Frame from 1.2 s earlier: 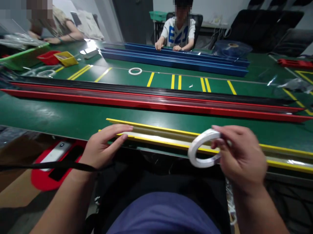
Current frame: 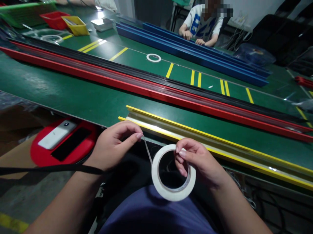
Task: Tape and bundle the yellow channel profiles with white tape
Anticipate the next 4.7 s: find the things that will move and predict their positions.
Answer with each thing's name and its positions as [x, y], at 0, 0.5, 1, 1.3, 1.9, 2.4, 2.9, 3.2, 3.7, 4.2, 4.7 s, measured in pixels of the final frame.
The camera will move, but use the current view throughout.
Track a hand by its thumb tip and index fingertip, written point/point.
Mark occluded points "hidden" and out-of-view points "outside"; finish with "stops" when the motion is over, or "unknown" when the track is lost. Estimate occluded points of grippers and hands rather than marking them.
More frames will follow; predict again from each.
white tape roll: [174, 173] [181, 136] [204, 145] [195, 141] [200, 141] stops
long yellow channel profile: [215, 147] [215, 147] [215, 147] [208, 141] [202, 139] [199, 137] [199, 138] [201, 139] [203, 139] [205, 140] [208, 142]
left hand: [141, 134]/[139, 135] [112, 114]/[110, 112] [122, 110]/[119, 109] [125, 112]/[123, 112] [127, 113]/[125, 113] [128, 112]/[125, 113] [129, 113]/[125, 114] [128, 112]/[125, 112] [131, 113]/[132, 108] [136, 114]/[138, 108] [138, 116]/[140, 114]
right hand: [179, 153]/[177, 153] [190, 157]/[187, 142] [214, 150]/[212, 147] [220, 148]/[203, 141] [217, 149]/[198, 141] [220, 149]/[198, 138] [219, 149]/[198, 138] [220, 149]/[197, 137] [217, 149]/[197, 137] [222, 150]/[197, 138] [219, 150]/[195, 137]

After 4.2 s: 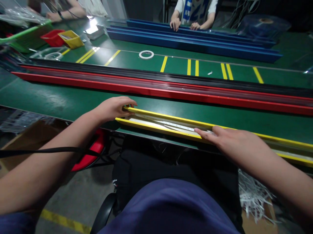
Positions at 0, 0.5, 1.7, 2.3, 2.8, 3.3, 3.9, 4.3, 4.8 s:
white tape roll: [203, 131] [204, 131] [210, 132] [209, 132] [210, 131] [210, 131] hidden hidden hidden
long yellow channel profile: [203, 131] [207, 132] [225, 135] [224, 134] [228, 135] [231, 135] stops
left hand: [134, 114]/[136, 107] [137, 115]/[138, 113] [140, 115]/[134, 114] [143, 117]/[138, 115] [148, 117]/[142, 116] [153, 118]/[148, 117] [163, 120]/[158, 119] [166, 120]/[162, 119] [174, 122]/[171, 121]
right hand: [226, 139]/[197, 129] [222, 140]/[196, 129] [230, 140]/[200, 128] [223, 138]/[201, 129] [220, 137]/[201, 128] [218, 136]/[202, 130] [217, 138]/[205, 135] [214, 139]/[206, 137] [215, 139]/[208, 137]

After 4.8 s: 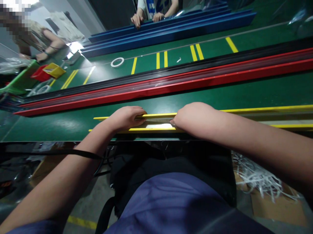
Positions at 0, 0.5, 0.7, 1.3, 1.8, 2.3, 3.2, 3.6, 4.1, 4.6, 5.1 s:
long yellow channel profile: [186, 121] [184, 121] [183, 121] [183, 120] [183, 121] [182, 120] [182, 120] [184, 120] [182, 121] [181, 121] [177, 120]
left hand: [145, 120]/[145, 119] [152, 119]/[151, 119] [154, 119]/[154, 119] [159, 119]/[159, 117] [123, 120]/[125, 115] [108, 120]/[109, 117] unknown

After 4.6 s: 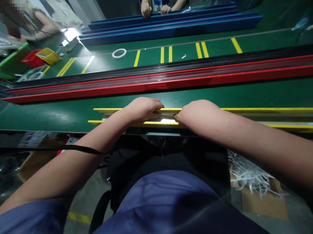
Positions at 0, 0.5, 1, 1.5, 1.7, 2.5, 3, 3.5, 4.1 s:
white tape roll: hidden hidden [199, 119] [193, 120] [193, 120] hidden hidden hidden hidden
long yellow channel profile: [183, 117] [180, 116] [173, 118] [162, 121] stops
left hand: [160, 114]/[160, 112] [163, 114]/[161, 113] [148, 114]/[143, 114] [116, 118]/[111, 118] [116, 118]/[115, 117] [115, 119]/[116, 117] [116, 120]/[118, 116] [116, 119]/[119, 115] [122, 118]/[125, 115]
right hand: [184, 121]/[184, 122] [188, 121]/[184, 120] [220, 121]/[190, 119] [212, 123]/[185, 122] [213, 125]/[184, 121] [205, 124]/[187, 121] [201, 124]/[188, 120] [197, 124]/[188, 119] [200, 123]/[187, 119]

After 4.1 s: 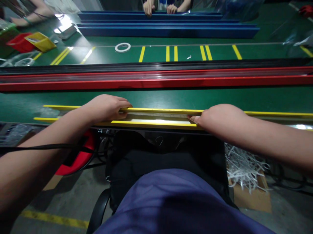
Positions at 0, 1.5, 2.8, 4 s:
long yellow channel profile: [169, 118] [174, 117] [176, 118] [171, 118]
left hand: [126, 114]/[129, 110] [166, 115]/[165, 114] [157, 115]/[160, 113] [153, 128]/[154, 111]
right hand: [206, 121]/[192, 118] [204, 122]/[193, 119] [207, 123]/[194, 120] [213, 122]/[200, 116]

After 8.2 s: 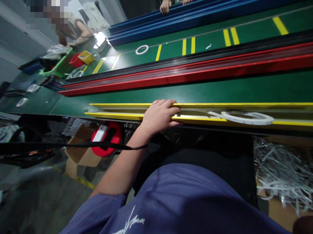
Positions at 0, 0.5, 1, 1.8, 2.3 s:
white tape roll: [247, 118] [247, 118] [230, 117] [205, 117] [178, 115]
long yellow channel profile: [193, 112] [193, 112] [193, 112] [165, 112] [153, 114]
left hand: [178, 123]/[179, 111] [177, 123]/[178, 111] [177, 122]/[178, 112] [150, 118]/[151, 112] [131, 118]/[131, 114]

